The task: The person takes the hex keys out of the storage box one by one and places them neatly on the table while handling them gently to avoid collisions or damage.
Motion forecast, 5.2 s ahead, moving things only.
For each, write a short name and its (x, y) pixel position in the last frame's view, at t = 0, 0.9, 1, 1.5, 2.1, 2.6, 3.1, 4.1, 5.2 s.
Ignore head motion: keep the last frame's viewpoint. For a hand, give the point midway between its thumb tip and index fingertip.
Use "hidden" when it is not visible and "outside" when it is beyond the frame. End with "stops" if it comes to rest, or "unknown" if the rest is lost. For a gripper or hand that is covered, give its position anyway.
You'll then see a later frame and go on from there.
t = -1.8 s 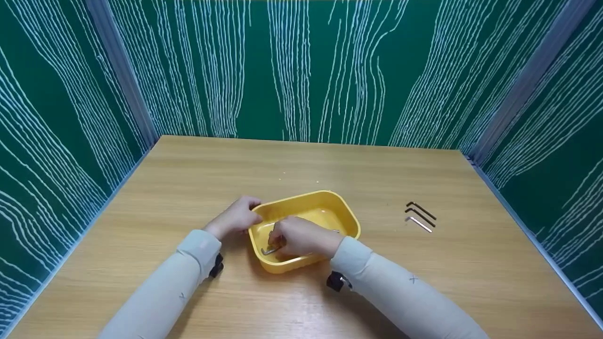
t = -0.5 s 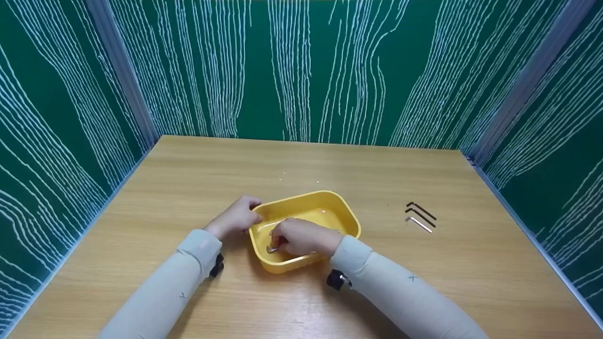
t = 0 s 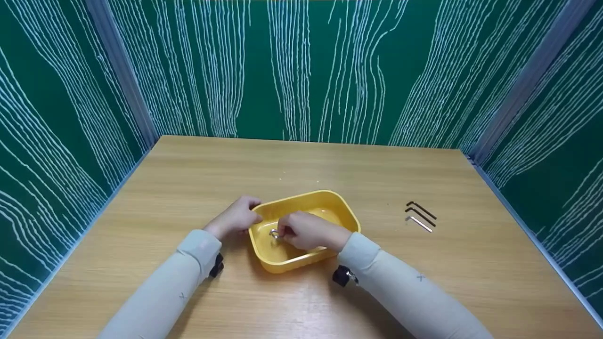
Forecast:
silver hex key: (279, 237) (295, 221) (297, 218) (308, 212) (325, 206) (334, 201) (340, 199) (353, 198) (373, 201)
right hand: (295, 236) (310, 220) (312, 217) (321, 211) (339, 204) (348, 199) (354, 199) (367, 197) (387, 201)

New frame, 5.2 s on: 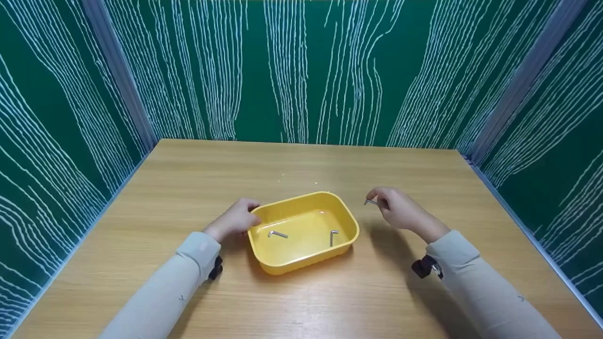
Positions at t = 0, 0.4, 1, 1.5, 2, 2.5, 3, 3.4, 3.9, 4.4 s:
silver hex key: (371, 202) (378, 203) (390, 205) (400, 215) (409, 222) (412, 225) stops
right hand: (385, 201) (392, 203) (406, 205) (415, 214) (423, 221) (424, 225) (425, 226) (424, 227) (420, 222) (414, 216)

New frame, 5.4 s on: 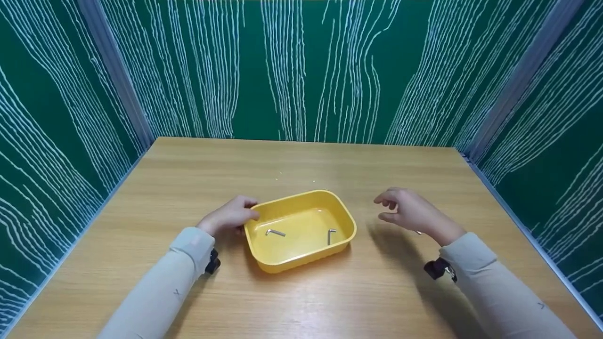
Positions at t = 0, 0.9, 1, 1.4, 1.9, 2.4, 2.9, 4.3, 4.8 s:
silver hex key: (329, 236) (329, 236) (329, 236) (329, 236) (329, 236) (329, 236) (330, 234) (322, 225) (324, 220)
right hand: (389, 209) (361, 209) (358, 209) (350, 214) (342, 222) (337, 231) (338, 234) (320, 227) (324, 219)

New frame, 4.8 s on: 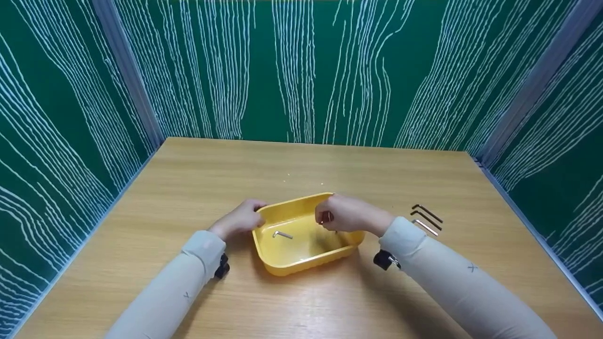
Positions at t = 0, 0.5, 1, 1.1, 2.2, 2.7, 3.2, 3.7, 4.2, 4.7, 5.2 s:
silver hex key: (333, 224) (336, 220) (335, 217) (335, 216) (358, 211) (367, 209) (374, 209) (380, 210) (394, 216) (390, 211) (395, 218)
right hand: (332, 223) (337, 220) (344, 218) (345, 218) (371, 211) (378, 210) (383, 210) (390, 212) (397, 218) (400, 215) (406, 222)

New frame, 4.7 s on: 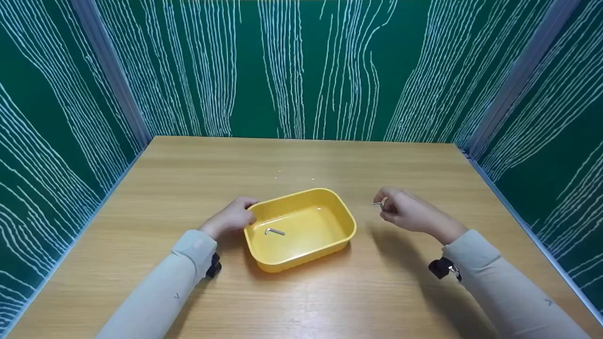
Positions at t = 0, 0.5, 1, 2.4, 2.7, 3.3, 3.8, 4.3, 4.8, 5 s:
silver hex key: (381, 204) (385, 210) (392, 219) (404, 233) (404, 233) (409, 235) stops
right hand: (391, 208) (396, 214) (405, 221) (415, 232) (415, 232) (414, 225) (409, 210) (401, 202) (392, 202) (387, 202)

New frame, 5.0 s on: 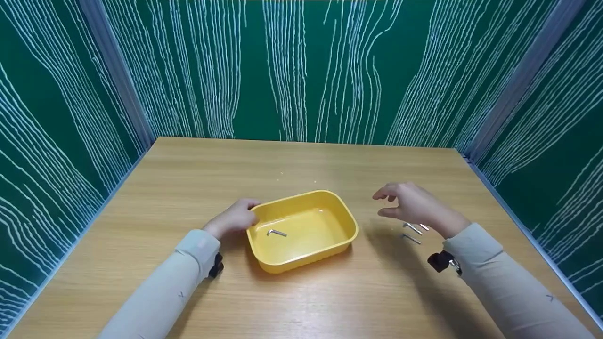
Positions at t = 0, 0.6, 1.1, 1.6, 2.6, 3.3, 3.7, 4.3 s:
right hand: (388, 205) (373, 206) (362, 206) (351, 209) (324, 214) (309, 216) (301, 221) (293, 229)

